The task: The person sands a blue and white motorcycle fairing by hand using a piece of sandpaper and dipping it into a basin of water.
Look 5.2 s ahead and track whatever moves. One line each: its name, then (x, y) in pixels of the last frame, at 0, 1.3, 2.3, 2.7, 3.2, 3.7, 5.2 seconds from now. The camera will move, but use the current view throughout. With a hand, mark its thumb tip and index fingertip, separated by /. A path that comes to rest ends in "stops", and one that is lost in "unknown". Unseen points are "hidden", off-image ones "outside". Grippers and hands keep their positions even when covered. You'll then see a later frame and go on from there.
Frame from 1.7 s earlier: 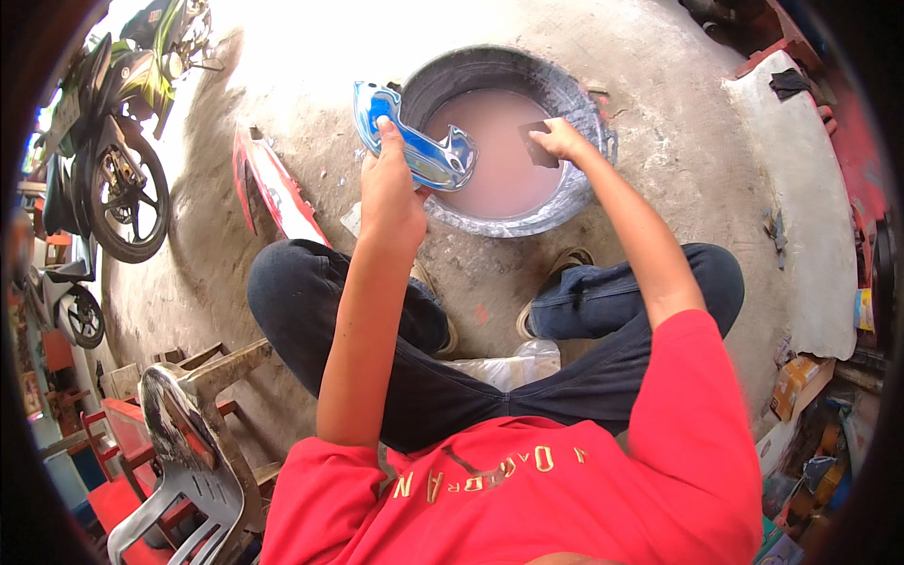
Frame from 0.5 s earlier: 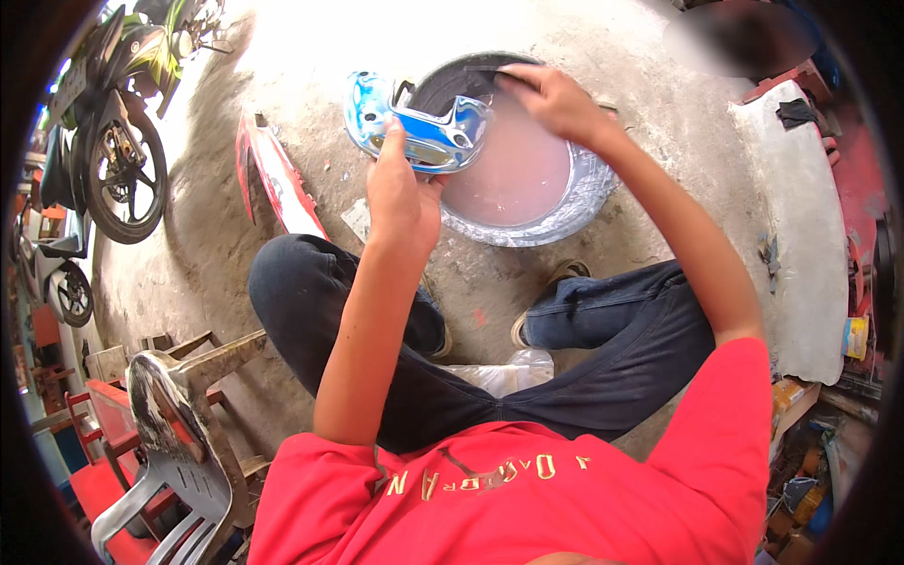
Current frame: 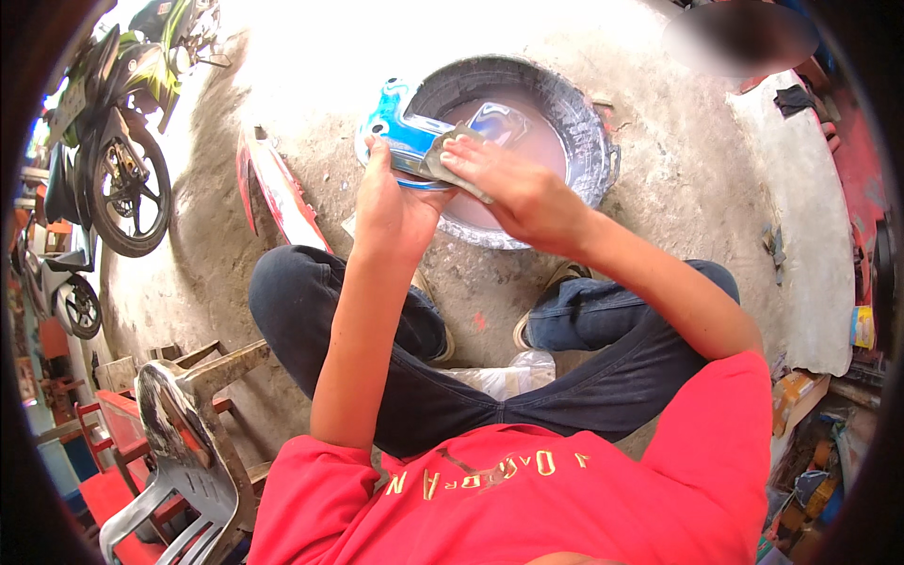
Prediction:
blue and white motorcycle fairing: (428, 141) (429, 146) (424, 140) (425, 148) (428, 146) (452, 150) (481, 187)
dark gray piece of sandpaper: (455, 161) (482, 115) (427, 171) (446, 141) (441, 161) (538, 112) (455, 112)
left hand: (375, 135)/(414, 116) (377, 145)/(416, 125) (371, 146)/(407, 126) (376, 146)/(415, 124) (383, 140)/(421, 123) (409, 138)/(434, 130) (488, 187)/(482, 161)
right hand: (476, 182)/(448, 155) (495, 147)/(473, 130) (466, 192)/(430, 171) (484, 170)/(445, 144) (476, 180)/(449, 154) (526, 104)/(520, 110) (489, 149)/(459, 114)

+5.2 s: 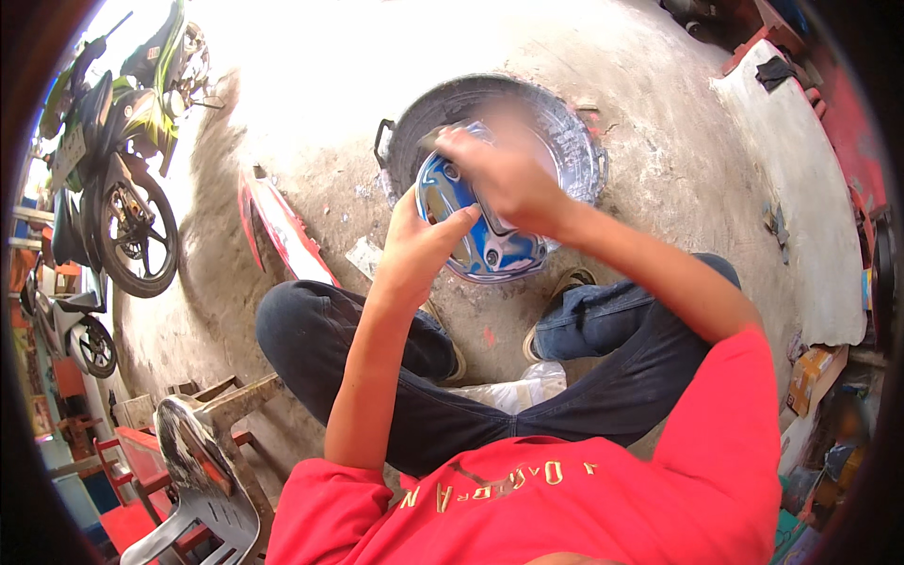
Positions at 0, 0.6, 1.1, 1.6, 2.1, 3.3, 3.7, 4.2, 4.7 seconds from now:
blue and white motorcycle fairing: (468, 209) (472, 209) (474, 203) (457, 193) (474, 199) (467, 193) (462, 186) (481, 194) (465, 191)
dark gray piece of sandpaper: (436, 140) (444, 140) (461, 127) (436, 170) (470, 110) (475, 91) (431, 153) (478, 90) (428, 166)
left hand: (474, 208)/(466, 184) (475, 199)/(466, 178) (478, 199)/(467, 173) (463, 195)/(452, 167) (471, 194)/(461, 170) (467, 196)/(459, 172) (467, 186)/(457, 162) (486, 195)/(475, 170) (468, 198)/(458, 172)
right hand: (473, 171)/(441, 141) (478, 174)/(449, 139) (498, 160)/(462, 135) (479, 201)/(438, 170) (499, 143)/(475, 112) (504, 138)/(475, 97) (477, 177)/(437, 146) (516, 131)/(487, 93) (486, 190)/(438, 164)

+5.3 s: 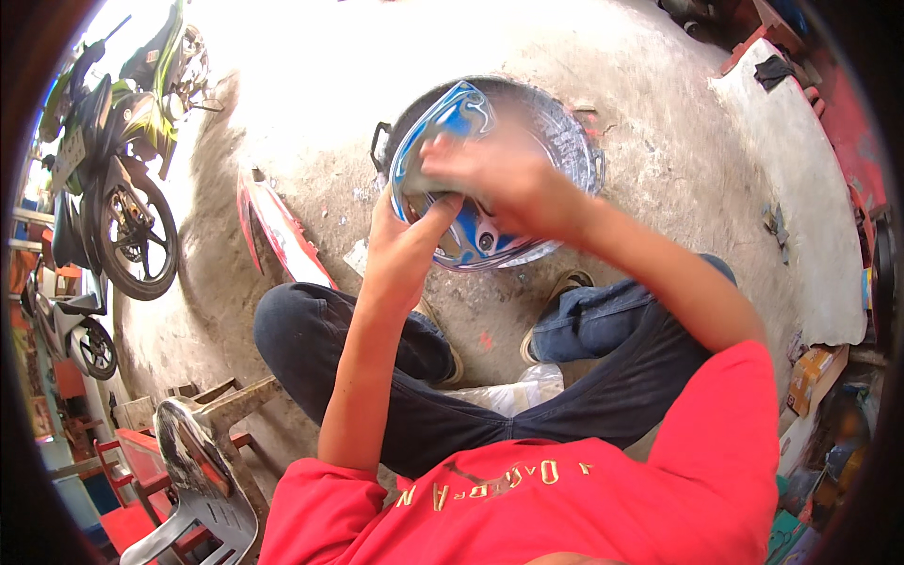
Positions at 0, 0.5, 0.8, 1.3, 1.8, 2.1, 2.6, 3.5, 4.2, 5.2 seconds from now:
blue and white motorcycle fairing: (452, 189) (465, 197) (464, 193) (468, 191) (457, 175) (457, 183) (478, 194) (472, 192) (470, 191) (451, 188)
dark gray piece of sandpaper: (421, 169) (439, 133) (445, 123) (468, 87) (422, 178) (424, 165) (478, 80) (455, 109) (474, 85) (426, 156)
left hand: (456, 195)/(447, 168) (467, 191)/(457, 163) (459, 198)/(452, 169) (467, 197)/(458, 171) (463, 199)/(456, 177) (462, 194)/(452, 166) (477, 202)/(467, 173) (471, 197)/(463, 168) (465, 196)/(456, 168) (452, 191)/(446, 164)
right hand: (472, 196)/(432, 167) (484, 164)/(447, 133) (487, 159)/(452, 128) (499, 125)/(470, 87) (475, 203)/(420, 189) (471, 183)/(428, 157) (501, 136)/(473, 99) (499, 144)/(458, 115) (503, 128)/(470, 92) (472, 176)/(431, 147)

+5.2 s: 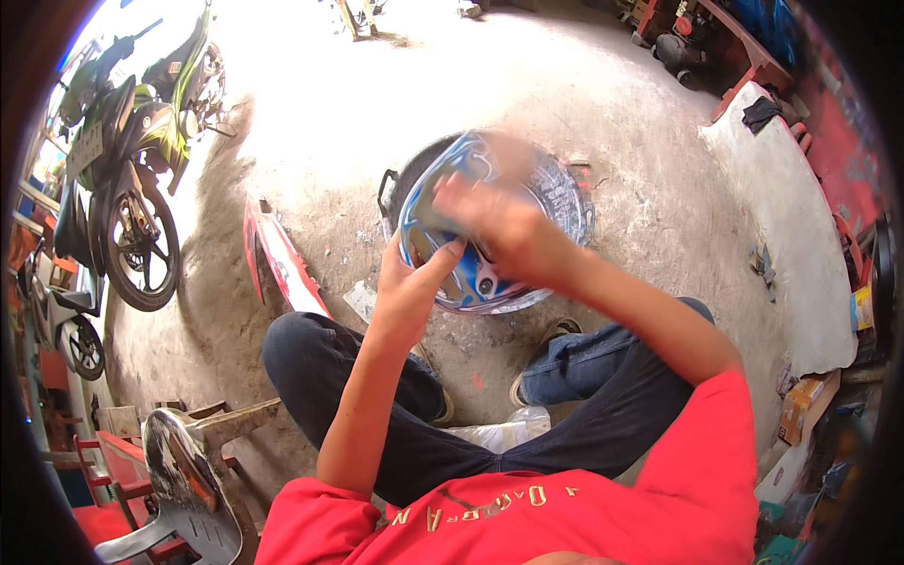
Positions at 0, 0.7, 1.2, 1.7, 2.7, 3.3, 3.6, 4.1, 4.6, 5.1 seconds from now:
blue and white motorcycle fairing: (456, 237) (462, 234) (470, 237) (480, 242) (479, 246) (478, 247) (483, 247) (477, 241) (457, 230) (476, 243)
dark gray piece of sandpaper: (435, 208) (433, 209) (453, 175) (495, 126) (481, 144) (449, 188) (464, 165) (475, 141) (429, 218) (479, 144)
left hand: (457, 240)/(452, 215) (464, 245)/(457, 224) (469, 244)/(462, 222) (475, 246)/(469, 221) (473, 250)/(465, 224) (481, 252)/(474, 228) (483, 253)/(475, 232) (477, 248)/(470, 226) (467, 244)/(457, 222) (474, 250)/(467, 226)
right hand: (475, 228)/(441, 200) (479, 226)/(439, 198) (494, 211)/(455, 175) (513, 179)/(479, 143) (499, 202)/(466, 171) (488, 214)/(456, 185) (498, 201)/(466, 168) (508, 176)/(476, 144) (468, 245)/(428, 217) (499, 196)/(470, 164)

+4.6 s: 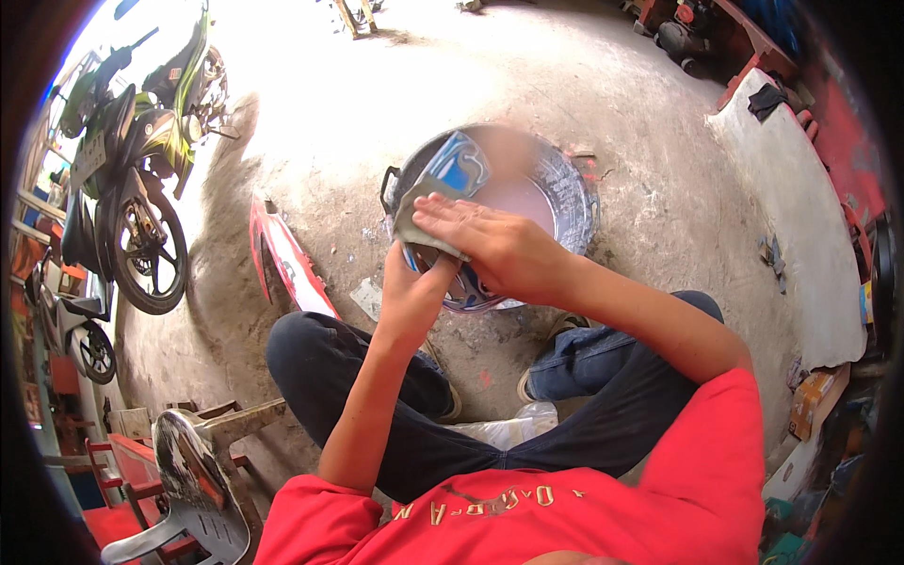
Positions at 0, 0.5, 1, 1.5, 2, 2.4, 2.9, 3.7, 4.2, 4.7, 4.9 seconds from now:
blue and white motorcycle fairing: (452, 226) (472, 239) (469, 237) (465, 244) (438, 236) (430, 218) (427, 209) (434, 208) (465, 236) stops
dark gray piece of sandpaper: (424, 215) (472, 138) (435, 183) (445, 183) (419, 230) (537, 170) (508, 246) (524, 122) (468, 147) (469, 155) (433, 213)
left hand: (462, 240)/(452, 218) (469, 246)/(463, 222) (470, 247)/(463, 226) (426, 214)/(451, 211) (375, 210)/(423, 207) (384, 198)/(404, 196) (395, 199)/(409, 197) (397, 200)/(408, 198) (429, 208)/(443, 213) (475, 237)/(469, 225) (471, 242)/(464, 226)
right hand: (465, 241)/(422, 214) (494, 191)/(464, 159) (486, 209)/(444, 182) (482, 210)/(453, 180) (457, 252)/(424, 227) (528, 165)/(528, 166) (506, 246)/(507, 245) (516, 113)/(521, 125) (486, 175)/(469, 146) (494, 193)/(461, 167) (473, 232)/(430, 209)

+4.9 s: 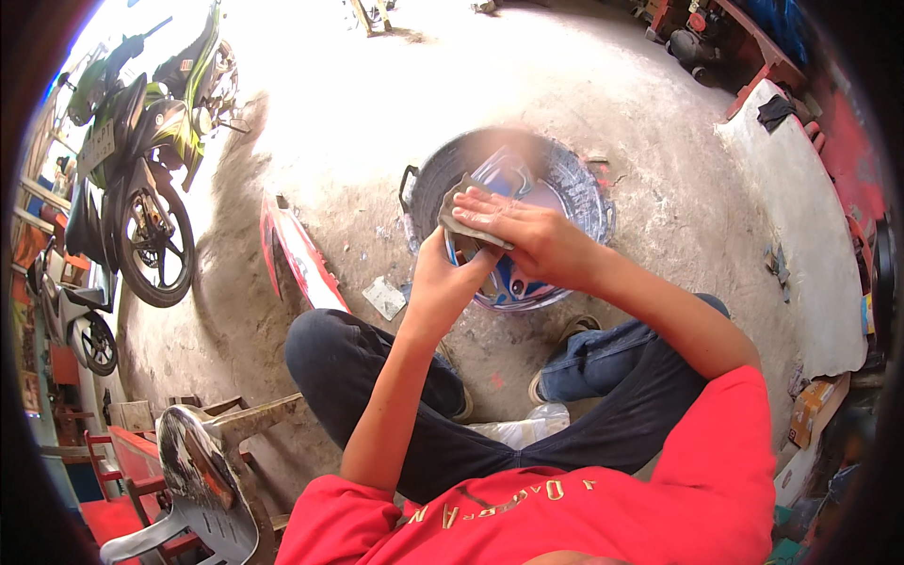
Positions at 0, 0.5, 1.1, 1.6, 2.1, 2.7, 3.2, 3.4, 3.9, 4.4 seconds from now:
blue and white motorcycle fairing: (497, 243) (505, 249) (502, 248) (497, 243) (491, 245) (488, 244) (481, 242) (461, 220) (434, 214) (439, 213)
dark gray piece of sandpaper: (463, 215) (496, 158) (510, 147) (490, 172) (472, 194) (469, 208) (468, 206) (459, 231) (447, 241) (483, 186)
left hand: (500, 245)/(492, 229) (509, 253)/(500, 234) (471, 216)/(487, 221) (450, 208)/(480, 213) (448, 207)/(479, 209) (444, 208)/(479, 215) (430, 204)/(472, 209) (418, 205)/(442, 206) (397, 214)/(411, 202) (399, 213)/(417, 205)
right hand: (501, 235)/(461, 211) (527, 191)/(496, 158) (521, 192)/(495, 157) (514, 204)/(490, 178) (501, 222)/(481, 193) (502, 221)/(481, 188) (494, 235)/(472, 201) (493, 244)/(464, 216) (489, 257)/(448, 241) (506, 216)/(475, 188)

